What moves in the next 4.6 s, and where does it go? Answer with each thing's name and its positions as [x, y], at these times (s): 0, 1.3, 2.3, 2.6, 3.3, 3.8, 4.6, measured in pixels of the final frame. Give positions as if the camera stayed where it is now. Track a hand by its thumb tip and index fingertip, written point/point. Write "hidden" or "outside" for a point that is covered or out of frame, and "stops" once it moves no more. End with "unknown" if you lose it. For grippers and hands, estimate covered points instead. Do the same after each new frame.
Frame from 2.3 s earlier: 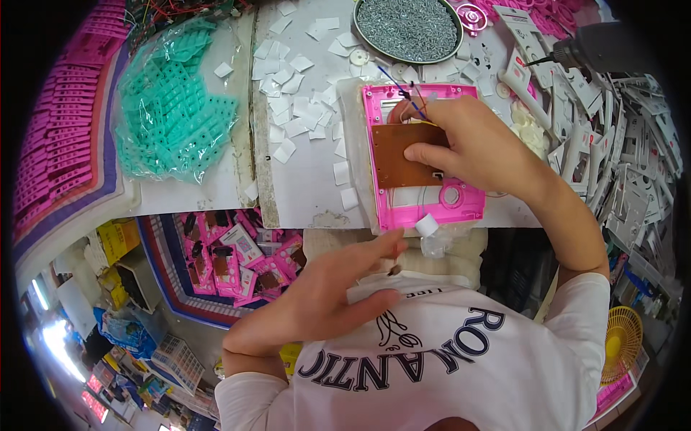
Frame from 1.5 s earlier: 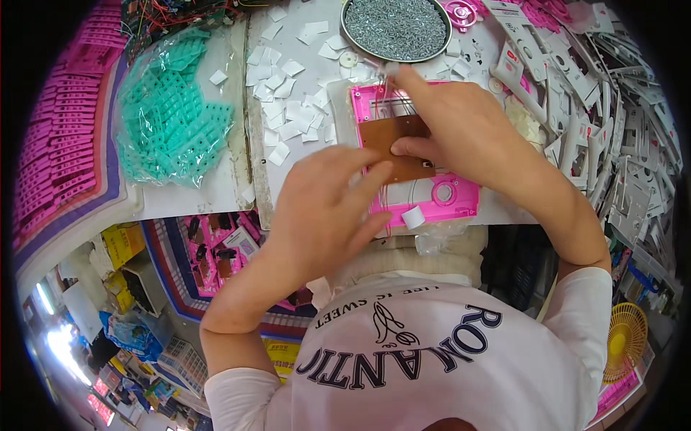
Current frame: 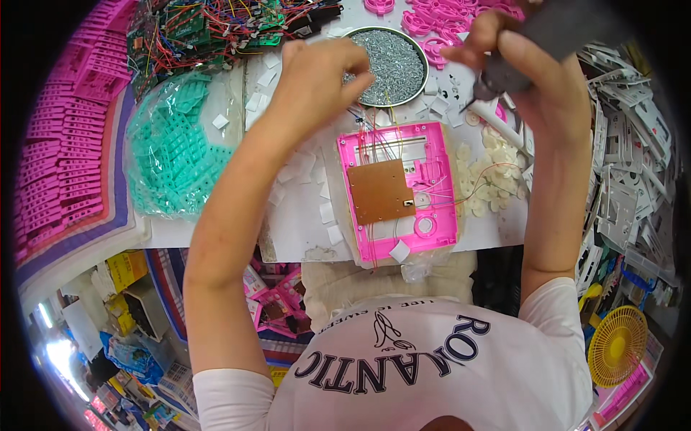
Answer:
gray electric screwdriver: [545, 43] [576, 231] [540, 173] [565, 172] [553, 179] [528, 233] [543, 236]
left hand: [372, 81]/[363, 76] [398, 224]/[389, 224] [387, 226]/[379, 222] [387, 215]/[385, 207] [364, 67]/[357, 67] [377, 60]/[364, 64] [379, 224]/[376, 223]
right hand: [523, 38]/outside [483, 254]/[490, 151] [389, 170]/[411, 150] [445, 208]/[453, 133] [435, 211]/[438, 138] [387, 256]/[403, 209] [422, 293]/[422, 214]

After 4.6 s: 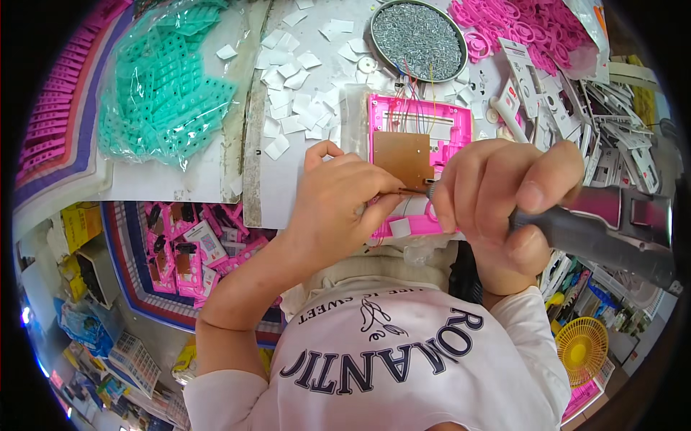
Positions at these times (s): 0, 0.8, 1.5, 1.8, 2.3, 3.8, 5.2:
gray electric screwdriver: [588, 232] [543, 158] hidden hidden hidden hidden hidden
left hand: [392, 198]/[391, 197] [377, 235]/[367, 210] [388, 206]/[394, 196] [390, 206]/[398, 193] [395, 207]/[397, 195] [395, 206]/[399, 202] [380, 199]/[385, 194]
right hand: [528, 270]/[538, 192] [389, 144]/[415, 115] [411, 200]/[412, 184] [412, 194]/[413, 187] [409, 197]/[411, 191] [416, 205]/[419, 191] [405, 221]/[400, 213]

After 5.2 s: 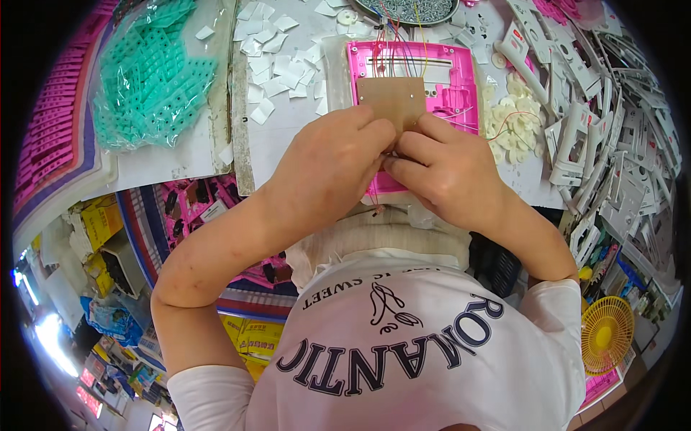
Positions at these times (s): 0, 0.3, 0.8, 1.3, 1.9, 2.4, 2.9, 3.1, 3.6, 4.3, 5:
left hand: [376, 154]/[378, 147] [378, 128]/[376, 117] [382, 219]/[360, 216] [414, 144]/[397, 168] [391, 142]/[390, 163] [406, 184]/[432, 167] [363, 190]/[380, 167] [360, 191]/[375, 168] [358, 190]/[378, 169] [420, 220]/[444, 186] [414, 148]/[418, 121]
right hand: [407, 178]/[401, 168] [412, 180]/[401, 167] [412, 193]/[393, 151] [408, 205]/[395, 163] [430, 198]/[414, 158] [430, 181]/[444, 166] [461, 187]/[464, 176] [464, 195]/[468, 184] [462, 212]/[463, 203] [459, 211]/[454, 185] [417, 60]/[429, 64]

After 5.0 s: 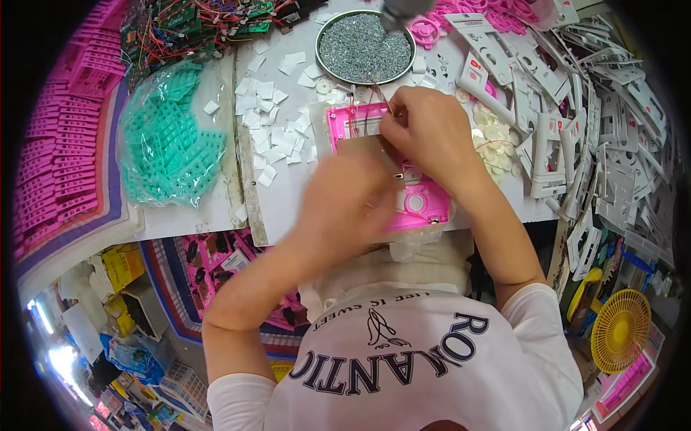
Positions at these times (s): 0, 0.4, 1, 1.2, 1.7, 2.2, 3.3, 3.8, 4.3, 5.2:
left hand: [391, 195]/[391, 171] [381, 112]/[375, 102] [386, 120]/[384, 108] [386, 128]/[393, 117] [376, 126]/[375, 117] [386, 134]/[387, 127] [387, 130]/[384, 124] [388, 129]/[380, 125] [344, 75]/[333, 72] [367, 151]/[368, 142]
right hand: [386, 114]/[398, 115] [396, 115]/[401, 112] [407, 140]/[394, 121] [414, 135]/[413, 118] [409, 127]/[409, 118] [415, 176]/[414, 168] [415, 159]/[410, 147] [417, 171]/[405, 148] [417, 182]/[401, 141] [414, 144]/[402, 112]

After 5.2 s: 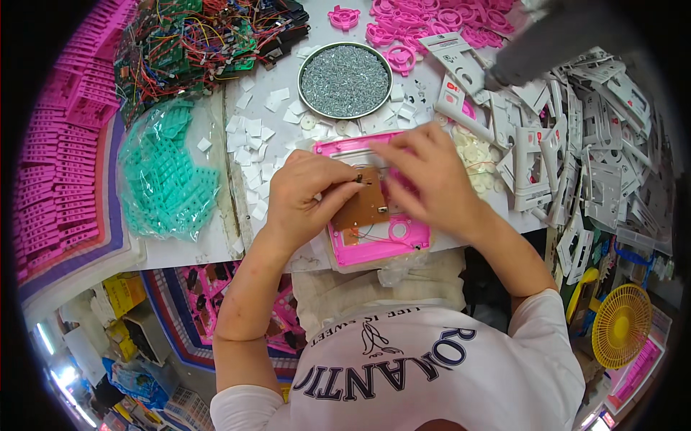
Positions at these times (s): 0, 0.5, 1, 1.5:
small black plastic part: hidden hidden [453, 14] [394, 212]
right hand: [395, 173]/[380, 145] outside [492, 24]/[490, 13] [385, 232]/[361, 165]

